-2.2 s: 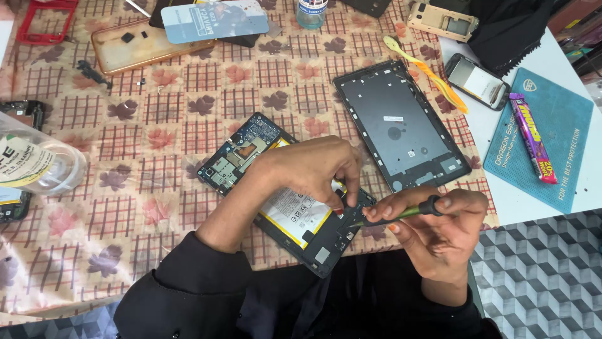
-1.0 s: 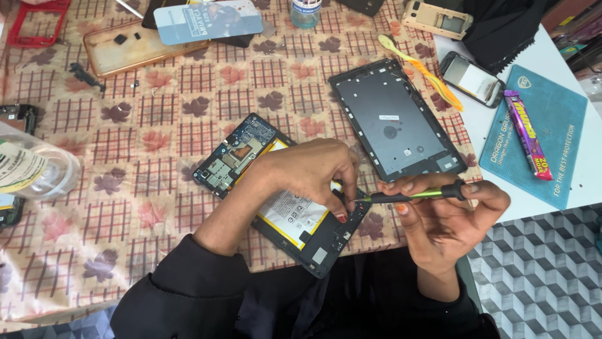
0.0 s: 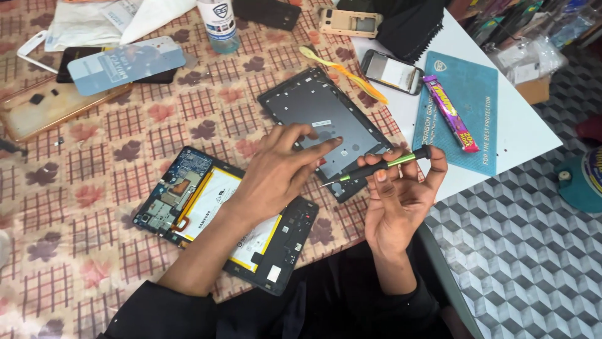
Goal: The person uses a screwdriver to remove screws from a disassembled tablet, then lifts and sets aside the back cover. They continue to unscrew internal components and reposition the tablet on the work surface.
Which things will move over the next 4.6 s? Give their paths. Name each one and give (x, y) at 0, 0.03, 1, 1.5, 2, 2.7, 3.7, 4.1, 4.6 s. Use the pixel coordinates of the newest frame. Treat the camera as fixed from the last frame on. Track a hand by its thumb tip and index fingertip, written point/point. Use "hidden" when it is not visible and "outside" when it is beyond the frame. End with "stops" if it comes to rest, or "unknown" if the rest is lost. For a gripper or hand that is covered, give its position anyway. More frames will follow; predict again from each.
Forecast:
black and green precision screwdriver: (378, 168) (377, 168) (337, 202) (341, 202) (320, 228) (337, 237) (341, 237) (347, 222) (350, 224)
left hand: (317, 165)/(337, 143) (318, 166)/(338, 142) (307, 172)/(312, 152) (301, 220)/(315, 178) (306, 219)/(319, 178) (299, 228)/(322, 181) (301, 242)/(306, 235) (302, 243)/(311, 235) (302, 243)/(312, 233)
right hand: (379, 175)/(429, 144) (378, 175)/(426, 144) (337, 212)/(368, 172) (339, 212)/(370, 173) (312, 248)/(327, 224) (337, 247)/(348, 230) (333, 256)/(377, 226) (349, 229)/(378, 199) (349, 235)/(383, 209)

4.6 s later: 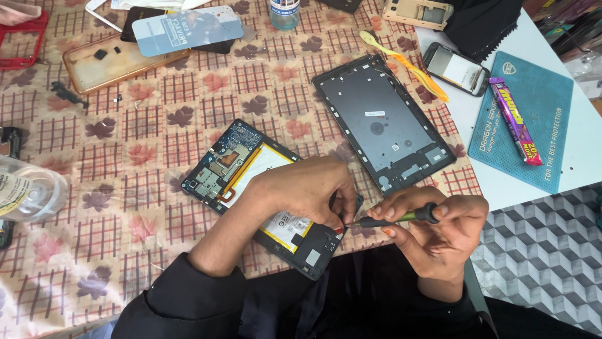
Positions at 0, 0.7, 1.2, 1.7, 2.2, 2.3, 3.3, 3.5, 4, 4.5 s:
black and green precision screwdriver: (395, 218) (394, 223) (401, 220) (467, 182) (372, 224) (363, 222) (331, 223) (336, 225) stops
left hand: (337, 229)/(348, 220) (336, 230)/(345, 220) (339, 229)/(345, 220) (377, 163)/(399, 124) (309, 231)/(362, 146) (304, 228)/(360, 147) (301, 223)/(347, 145) (302, 225)/(352, 148) (303, 226)/(354, 148) (301, 222)/(346, 143)
right hand: (391, 228)/(436, 207) (390, 234)/(434, 214) (400, 227)/(452, 213) (459, 185)/(533, 173) (350, 241)/(419, 217) (339, 236)/(404, 216) (323, 244)/(347, 214) (339, 237)/(352, 219) (339, 236)/(351, 218) (333, 249)/(359, 225)

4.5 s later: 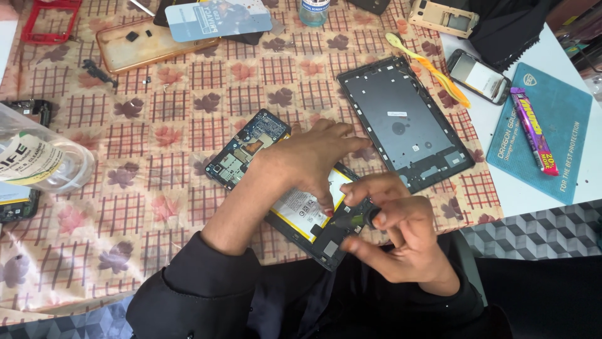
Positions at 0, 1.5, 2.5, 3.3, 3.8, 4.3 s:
black and green precision screwdriver: (356, 219) (421, 200) (404, 236) (472, 205) (463, 198) (450, 194)
left hand: (315, 217)/(364, 143) (347, 211)/(351, 203) (360, 137)/(371, 115) (353, 154)/(353, 137) (371, 153)/(392, 139) (357, 136)/(372, 123)
right hand: (351, 243)/(382, 218) (420, 204)/(486, 194) (393, 243)/(451, 230) (481, 206)/(538, 187) (465, 198)/(528, 194) (448, 196)/(508, 184)

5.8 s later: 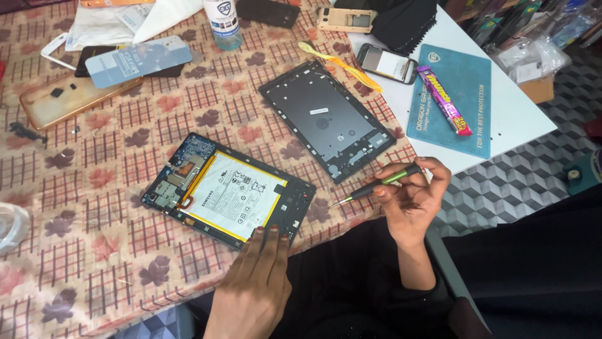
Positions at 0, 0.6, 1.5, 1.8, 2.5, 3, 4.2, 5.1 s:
black and green precision screwdriver: (378, 185) (379, 185) (386, 186) (330, 213) (325, 212) (321, 220) (320, 215) (311, 190)
opened tablet with exposed battery: (230, 195) (233, 196) (245, 215) (242, 217) (240, 217) (240, 217) (238, 220) (236, 221)
left hand: (278, 267)/(278, 239) (279, 269)/(283, 246) (306, 248)/(295, 212) (306, 246)/(292, 212) (305, 247)/(289, 213) (305, 247)/(290, 213) (306, 249)/(291, 216) (303, 250)/(289, 223)
right hand: (377, 186)/(418, 161) (377, 187)/(415, 160) (379, 191)/(427, 166) (321, 227)/(351, 200) (313, 228)/(345, 200) (309, 237)/(331, 208) (304, 226)/(336, 202) (296, 212)/(320, 156)

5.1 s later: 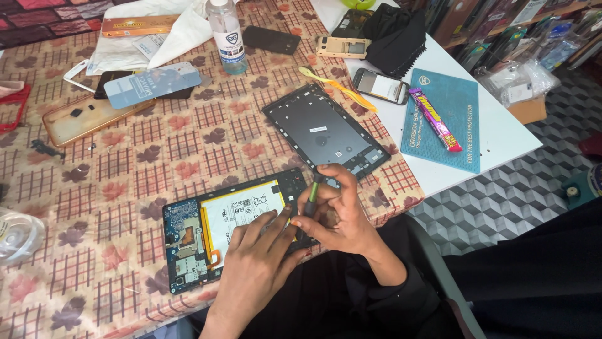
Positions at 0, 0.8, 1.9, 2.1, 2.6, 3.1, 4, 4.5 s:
black and green precision screwdriver: (311, 198) (317, 207) (307, 220) (312, 214) (318, 224) (343, 241) (408, 191) (417, 187)
left hand: (304, 256)/(291, 230) (304, 257)/(296, 226) (302, 254)/(295, 223) (302, 254)/(296, 221) (298, 253)/(296, 230) (298, 244)/(296, 231) (302, 234)/(297, 221) (326, 176)/(326, 151)
right hand: (298, 219)/(320, 166) (304, 230)/(328, 181) (311, 233)/(311, 209) (306, 234)/(319, 195) (318, 240)/(325, 209) (334, 254)/(356, 231) (403, 196)/(455, 188) (413, 191)/(466, 186)

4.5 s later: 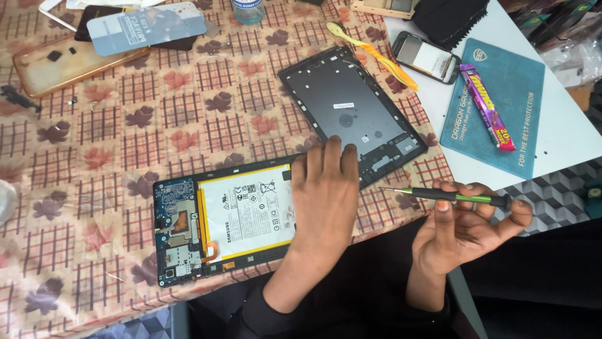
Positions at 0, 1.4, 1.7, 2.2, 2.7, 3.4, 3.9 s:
black and green precision screwdriver: (448, 196) (373, 234) (369, 232) (358, 237) (372, 236) (395, 250) (430, 230)
left hand: (342, 175)/(345, 145) (307, 236)/(308, 210) (306, 235)/(308, 210) (306, 237)/(310, 211) (328, 253)/(324, 239) (329, 249)/(325, 239) (329, 243)/(322, 234)
right hand: (443, 200)/(509, 202) (358, 243)/(411, 217) (353, 242)/(405, 216) (348, 259)/(368, 232) (365, 249)/(412, 219) (398, 255)/(444, 247) (436, 233)/(495, 225)

